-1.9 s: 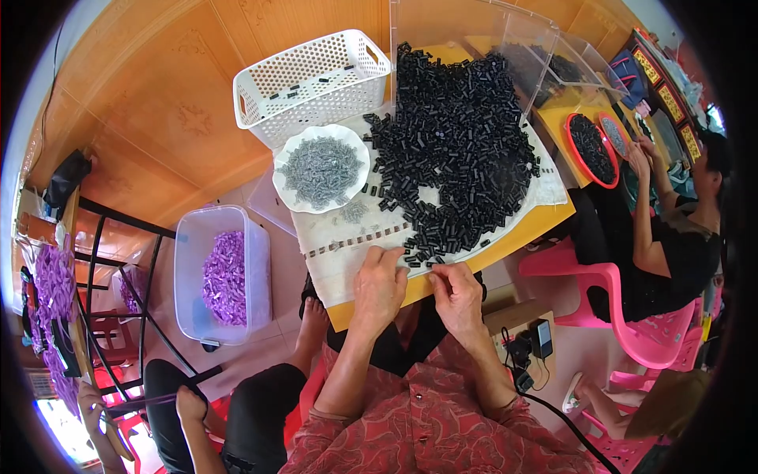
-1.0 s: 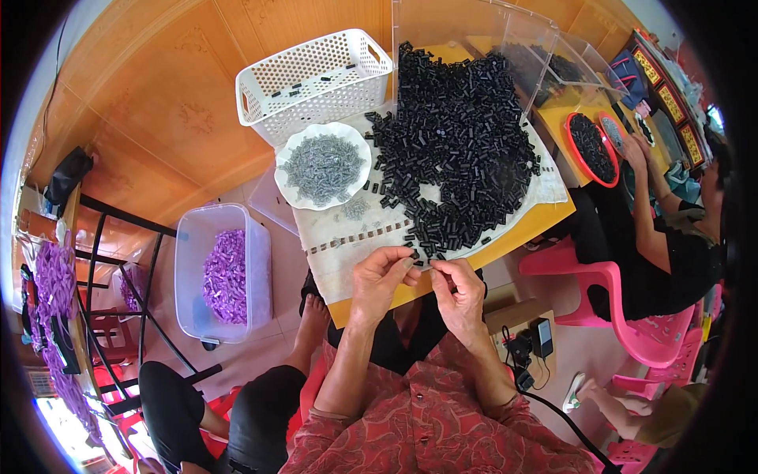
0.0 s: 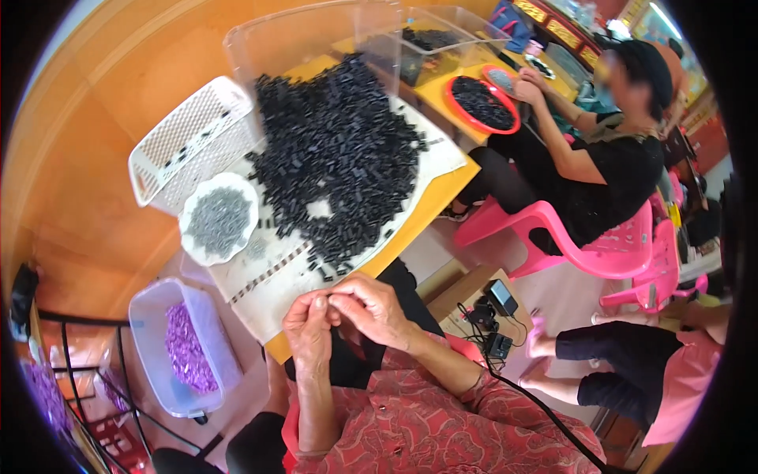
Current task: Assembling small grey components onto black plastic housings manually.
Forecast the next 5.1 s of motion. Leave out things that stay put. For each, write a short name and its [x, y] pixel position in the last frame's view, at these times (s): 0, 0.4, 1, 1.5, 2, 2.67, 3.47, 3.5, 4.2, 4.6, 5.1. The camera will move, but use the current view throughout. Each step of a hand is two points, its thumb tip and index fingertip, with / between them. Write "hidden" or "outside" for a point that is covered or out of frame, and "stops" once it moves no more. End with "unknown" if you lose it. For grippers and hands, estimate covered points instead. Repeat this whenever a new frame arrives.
black plastic housing: [335, 291] [337, 296] [319, 298] [324, 295] [310, 301] [314, 302] [313, 301] [313, 301] [312, 299] [307, 302] [302, 302]
black plastic housing: hidden hidden hidden hidden hidden hidden hidden hidden [324, 269] [321, 285] [315, 303]
left hand: [320, 299]/[324, 292] [327, 302]/[335, 289] [307, 301]/[318, 292] [315, 305]/[316, 290] [302, 309]/[301, 293] [311, 307]/[309, 292] [322, 306]/[321, 295] [323, 306]/[322, 295] [308, 308]/[305, 290] [300, 308]/[298, 290] [299, 312]/[291, 293]
right hand: [338, 300]/[334, 294] [346, 294]/[343, 294] [341, 436]/[331, 429] outside [332, 284]/[325, 281] [357, 230]/[352, 219] [332, 232]/[337, 227] [331, 232]/[337, 228] [332, 270]/[325, 260] [330, 290]/[323, 278] [323, 305]/[315, 297]

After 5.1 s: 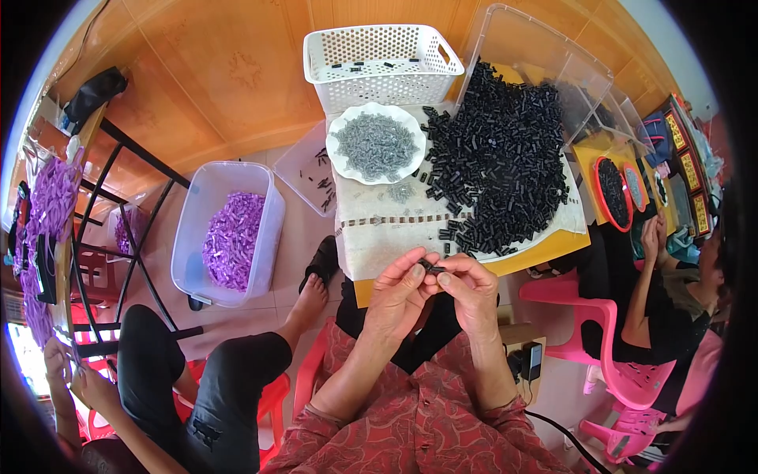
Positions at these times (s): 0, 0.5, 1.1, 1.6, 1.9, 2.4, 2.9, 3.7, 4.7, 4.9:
black plastic housing: [424, 263] [423, 263] [421, 262] [419, 261] [421, 263] [424, 263] [425, 264] [403, 257] [390, 254] [388, 253]
small grey component: hidden hidden hidden hidden hidden hidden hidden hidden [396, 224] [406, 239]
left hand: [415, 271]/[418, 249] [413, 268]/[418, 250] [411, 268]/[416, 249] [411, 269]/[414, 250] [412, 269]/[417, 252] [415, 269]/[420, 254] [416, 271]/[421, 254] [397, 261]/[402, 245] [383, 258]/[386, 243] [381, 258]/[384, 242]
right hand: [442, 277]/[441, 265] [438, 277]/[438, 265] [435, 278]/[436, 268] [431, 280]/[435, 273] [431, 278]/[439, 271] [433, 280]/[442, 274] [431, 281]/[440, 276] [435, 269]/[443, 266] [408, 231]/[407, 223] [411, 243]/[416, 239]

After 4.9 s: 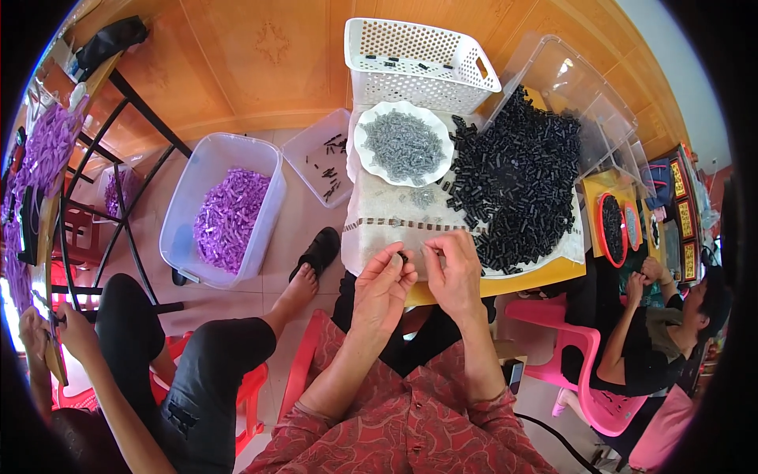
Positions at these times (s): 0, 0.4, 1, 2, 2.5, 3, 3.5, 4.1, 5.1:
black plastic housing: [402, 257] [407, 258] [396, 255] [415, 264] [418, 265] [421, 267] [422, 267] [423, 271] [426, 274]
black plastic housing: hidden hidden [436, 255] [436, 257] [433, 276] [429, 276] [427, 276] [426, 279] [429, 284]
small grey component: [423, 245] [413, 265] hidden hidden hidden hidden hidden hidden hidden
left hand: [395, 261]/[399, 245] [400, 262]/[402, 246] [391, 260]/[396, 245] [405, 268]/[414, 250] [407, 268]/[413, 254] [411, 269]/[416, 255] [413, 271]/[417, 257] [414, 274]/[418, 260] [415, 274]/[424, 264]
right hand: [427, 250]/[433, 247] [420, 270]/[426, 267] [466, 253]/[470, 247] [446, 261]/[446, 255] [436, 283]/[442, 276] [432, 285]/[440, 280] [429, 286]/[437, 283] [431, 286]/[436, 284] [433, 293]/[440, 291]

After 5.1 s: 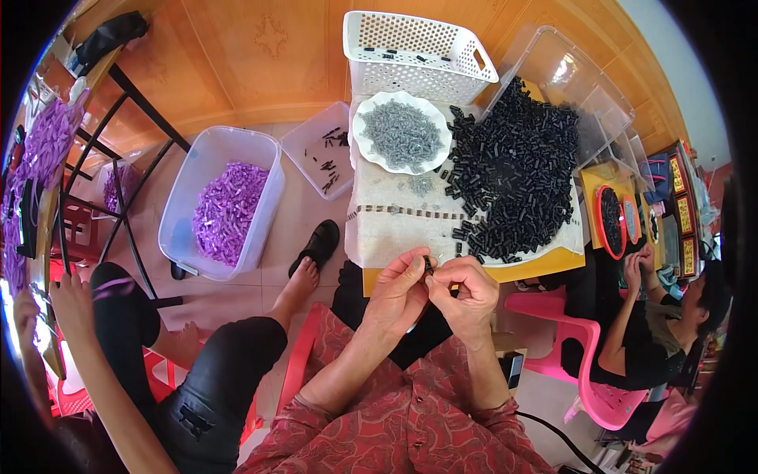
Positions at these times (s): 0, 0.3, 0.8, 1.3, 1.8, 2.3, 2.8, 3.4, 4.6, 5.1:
black plastic housing: [426, 261] [427, 262] [426, 263] [429, 271] [441, 269] [441, 265] [430, 265] [435, 274] [432, 276] [431, 269]
left hand: [415, 261]/[424, 250] [415, 261]/[424, 251] [415, 265]/[423, 253] [421, 264]/[425, 244] [435, 292]/[442, 251] [435, 280]/[439, 257] [422, 264]/[430, 258] [425, 267]/[430, 252] [422, 269]/[432, 249] [419, 271]/[424, 255]
right hand: [433, 280]/[440, 277] [432, 278]/[439, 275] [429, 274]/[438, 273] [429, 286]/[435, 258] [441, 279]/[448, 257] [445, 274]/[450, 255] [429, 284]/[436, 251] [432, 285]/[441, 260] [435, 280]/[440, 265] [431, 280]/[445, 254]

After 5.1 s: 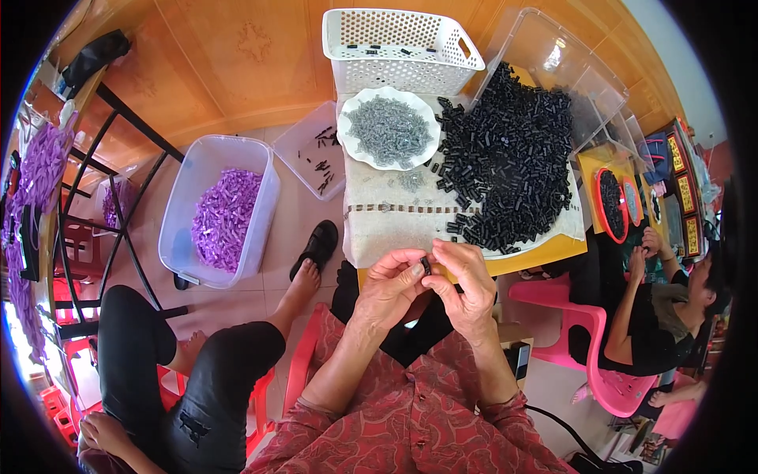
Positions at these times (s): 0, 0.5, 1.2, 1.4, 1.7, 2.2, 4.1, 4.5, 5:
black plastic housing: [425, 265] [425, 266] [425, 266] [423, 265] [421, 264] hidden [411, 259] stops
right hand: [426, 277]/[438, 250] [426, 281]/[442, 273] [426, 278]/[442, 274] [426, 278]/[442, 272] [423, 277]/[437, 271] [421, 277]/[426, 257] [419, 272]/[429, 264] [419, 276]/[428, 273] [418, 277]/[425, 270]

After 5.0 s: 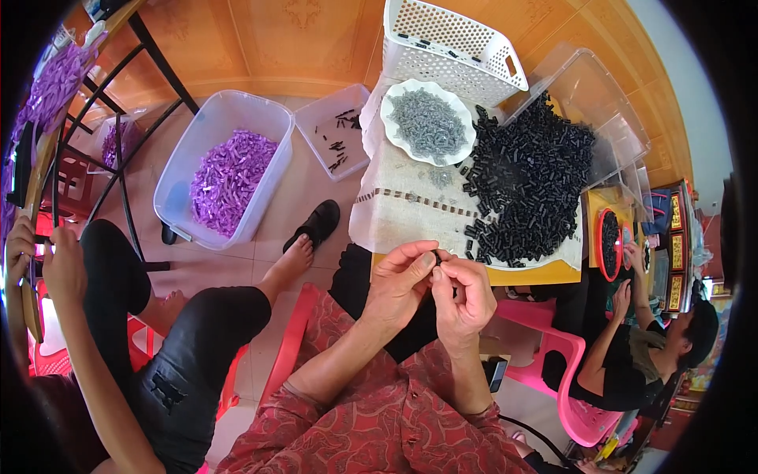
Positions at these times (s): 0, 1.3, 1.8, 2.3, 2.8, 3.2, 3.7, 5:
left hand: [427, 258]/[434, 241] [430, 257]/[436, 246] [418, 246]/[425, 235] [420, 252]/[429, 241] [423, 255]/[436, 246] [426, 258]/[438, 246] [429, 263]/[440, 250] [433, 267]/[445, 255]

